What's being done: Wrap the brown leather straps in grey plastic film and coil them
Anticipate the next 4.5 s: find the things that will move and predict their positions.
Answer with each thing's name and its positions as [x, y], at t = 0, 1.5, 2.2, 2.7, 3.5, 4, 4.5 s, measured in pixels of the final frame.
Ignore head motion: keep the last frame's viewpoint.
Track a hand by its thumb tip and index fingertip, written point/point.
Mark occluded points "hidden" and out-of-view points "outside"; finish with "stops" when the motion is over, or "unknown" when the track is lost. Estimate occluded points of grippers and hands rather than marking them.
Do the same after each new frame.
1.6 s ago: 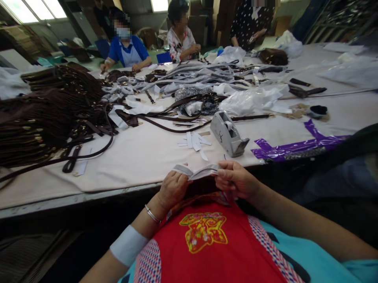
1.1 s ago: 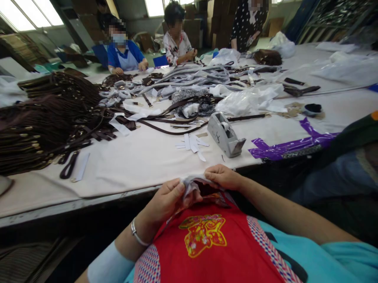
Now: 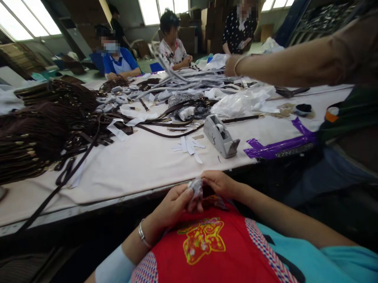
brown leather strap in grey film sleeve: [196, 189] [166, 166] [183, 178] [184, 193] [182, 166] [192, 177] [192, 193]
left hand: [193, 188]/[195, 204] [153, 157]/[163, 165] [189, 187]/[181, 187] [175, 190]/[178, 216] [179, 166]/[186, 166] [197, 190]/[198, 182] [188, 193]/[196, 204]
right hand: [203, 178]/[202, 183] [193, 190]/[190, 188] [204, 181]/[201, 187] [202, 177]/[202, 185] [193, 174]/[191, 186] [192, 173]/[195, 180] [198, 196]/[189, 183]

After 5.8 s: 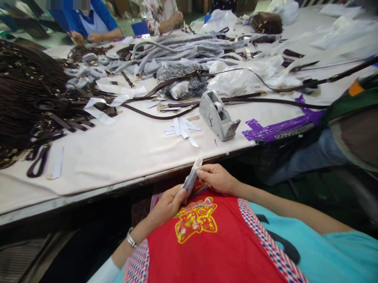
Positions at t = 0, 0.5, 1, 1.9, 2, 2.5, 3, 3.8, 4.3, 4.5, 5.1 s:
brown leather strap in grey film sleeve: [191, 178] [191, 177] [185, 195] [182, 184] [181, 184] [179, 185] [166, 184] [174, 174] [173, 173] [173, 173] [177, 187]
small white paper strip: hidden hidden hidden hidden hidden hidden [171, 125] [180, 174] [181, 178] [179, 178] [176, 183]
left hand: [187, 190]/[185, 202] [188, 187]/[185, 200] [186, 193]/[186, 204] [175, 193]/[181, 198] [174, 193]/[181, 198] [172, 195]/[178, 201] [159, 191]/[167, 196] [168, 175]/[171, 181] [171, 177]/[176, 179] [169, 177]/[175, 180] [182, 190]/[185, 193]
right hand: [197, 170]/[202, 180] [196, 172]/[203, 179] [182, 211]/[191, 192] [188, 122]/[190, 120] [188, 122]/[190, 119] [182, 124]/[187, 122] [179, 129]/[180, 130] [180, 177]/[182, 178] [184, 179]/[189, 183] [182, 179]/[188, 184] [186, 187]/[182, 191]

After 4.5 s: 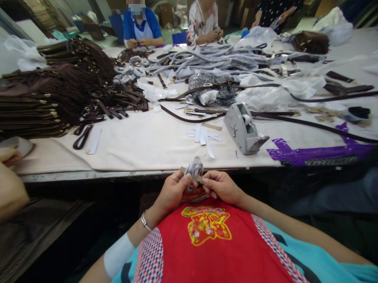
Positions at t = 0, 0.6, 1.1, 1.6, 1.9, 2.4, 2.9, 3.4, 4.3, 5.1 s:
brown leather strap in grey film sleeve: [194, 173] [196, 187] [198, 200] [199, 201] [196, 198] [201, 200] [198, 198] [200, 200] [197, 194] [208, 181]
small white paper strip: [199, 179] [195, 183] [201, 197] [202, 200] [198, 196] [203, 199] [201, 197] [204, 199] [198, 192] [202, 183]
left hand: [190, 176]/[193, 180] [200, 191]/[201, 195] [204, 206]/[201, 211] [203, 205]/[200, 211] [204, 202]/[199, 210] [204, 204]/[202, 209] [204, 201]/[200, 206] [204, 203]/[204, 206] [201, 195]/[199, 201] [207, 185]/[202, 194]
right hand: [202, 180]/[205, 187] [205, 189]/[200, 192] [201, 198]/[199, 193] [201, 194]/[200, 198] [200, 199]/[205, 202] [203, 195]/[202, 199] [200, 195]/[206, 199] [204, 196]/[202, 200] [200, 202]/[197, 192] [274, 122]/[267, 124]

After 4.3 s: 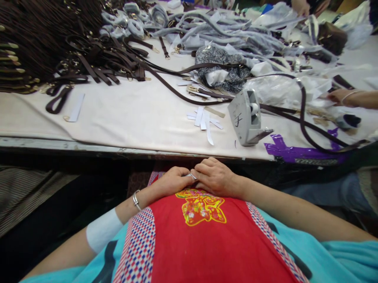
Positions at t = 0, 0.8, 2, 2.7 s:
brown leather strap in grey film sleeve: [193, 178] [207, 167] [208, 162] [195, 159]
small white paper strip: [193, 177] [200, 168] [203, 163] [194, 160]
piece of clear tape: hidden hidden [249, 143] [196, 161]
left hand: [197, 180]/[193, 186] [206, 171]/[199, 179] [206, 170]/[204, 175] [194, 165]/[195, 167]
right hand: [195, 187]/[193, 177] [284, 115]/[275, 118] [245, 153]/[242, 158] [197, 164]/[202, 174]

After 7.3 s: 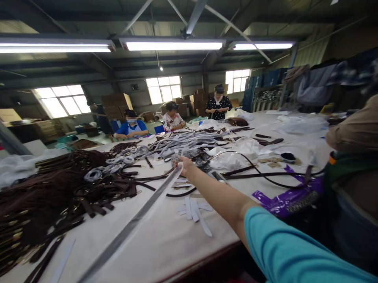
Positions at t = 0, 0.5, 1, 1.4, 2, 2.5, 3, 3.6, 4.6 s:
brown leather strap in grey film sleeve: hidden outside outside outside [207, 271] [207, 269] [210, 272] [205, 250] [199, 236]

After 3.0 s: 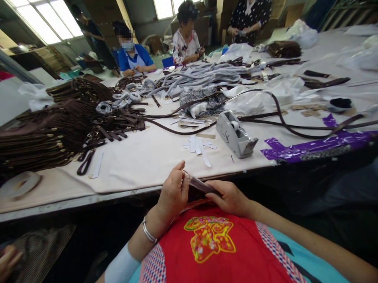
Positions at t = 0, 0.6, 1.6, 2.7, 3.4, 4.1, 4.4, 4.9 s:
brown leather strap in grey film sleeve: [201, 186] [199, 172] [195, 162] [200, 192] [204, 197] [202, 191] [191, 175] [186, 180]
left hand: [187, 179]/[188, 181] [173, 151]/[171, 154] [160, 127]/[157, 129] [198, 198]/[202, 210] [196, 204]/[189, 211] [203, 199]/[207, 208] [191, 179]/[195, 177] [168, 158]/[168, 153]
right hand: [208, 196]/[203, 189] [211, 192]/[207, 176] [210, 186]/[207, 168] [215, 184]/[204, 181] [209, 204]/[199, 191] [214, 180]/[206, 177] [206, 186]/[200, 185] [205, 202]/[214, 211]

